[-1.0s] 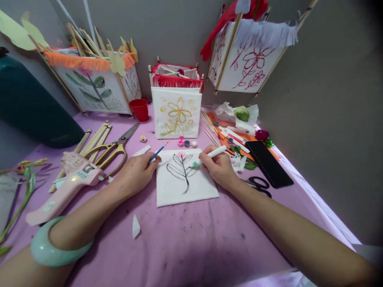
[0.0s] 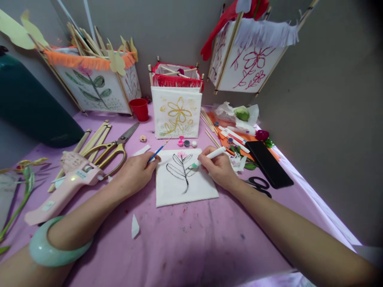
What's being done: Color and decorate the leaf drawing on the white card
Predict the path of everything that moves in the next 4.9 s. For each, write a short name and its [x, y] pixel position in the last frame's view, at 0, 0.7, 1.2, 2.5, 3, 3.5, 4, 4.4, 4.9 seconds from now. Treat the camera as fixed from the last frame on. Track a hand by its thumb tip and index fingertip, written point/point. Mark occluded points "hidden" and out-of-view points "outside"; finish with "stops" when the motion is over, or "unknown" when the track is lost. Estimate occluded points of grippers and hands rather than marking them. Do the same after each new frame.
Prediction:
white marker with green tip: [208, 157] [212, 157] [206, 159] [207, 160] [218, 147] [209, 149] [194, 147] [190, 148] [190, 149]
right hand: [199, 156]/[202, 162] [202, 155]/[205, 162] [198, 158]/[199, 164] [198, 160]/[202, 165] [215, 142]/[214, 148] [203, 144]/[201, 149] [187, 145]/[187, 151] [184, 146]/[184, 152] [184, 147]/[184, 153]

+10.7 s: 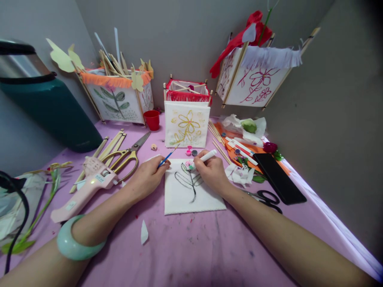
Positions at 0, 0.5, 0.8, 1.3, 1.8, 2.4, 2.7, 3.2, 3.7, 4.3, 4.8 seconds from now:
white marker with green tip: [202, 159] [203, 160] [201, 161] [204, 158] [202, 160] [204, 159] [204, 160] [204, 159] [205, 159] [206, 159] [221, 158]
right hand: [196, 158]/[198, 165] [196, 158]/[198, 164] [196, 160]/[197, 166] [197, 157]/[199, 164] [197, 160]/[197, 166] [199, 158]/[199, 164] [198, 160]/[198, 164] [198, 160]/[198, 164] [199, 160]/[199, 164] [199, 157]/[200, 163] [217, 154]/[215, 162]

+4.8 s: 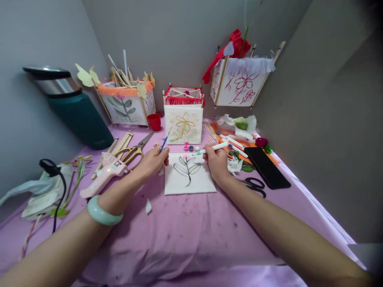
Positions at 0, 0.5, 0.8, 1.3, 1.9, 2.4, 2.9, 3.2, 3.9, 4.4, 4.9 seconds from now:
white marker with green tip: [211, 149] [211, 152] [212, 152] [210, 153] [197, 146] [193, 149] [191, 150] [200, 146] [207, 149] [209, 150] [206, 152]
thin blue paintbrush: [164, 146] [160, 144] [164, 143] [169, 148] [162, 142] [162, 143] [163, 143] [162, 144] [157, 140] [157, 139] [161, 143]
right hand: [207, 146]/[206, 153] [207, 148]/[206, 154] [207, 148]/[207, 155] [206, 149]/[206, 154] [192, 144]/[194, 150] [188, 147]/[188, 153] [186, 148]/[187, 154] [195, 143]/[196, 148] [203, 145]/[202, 150] [205, 146]/[205, 151] [201, 148]/[201, 154]

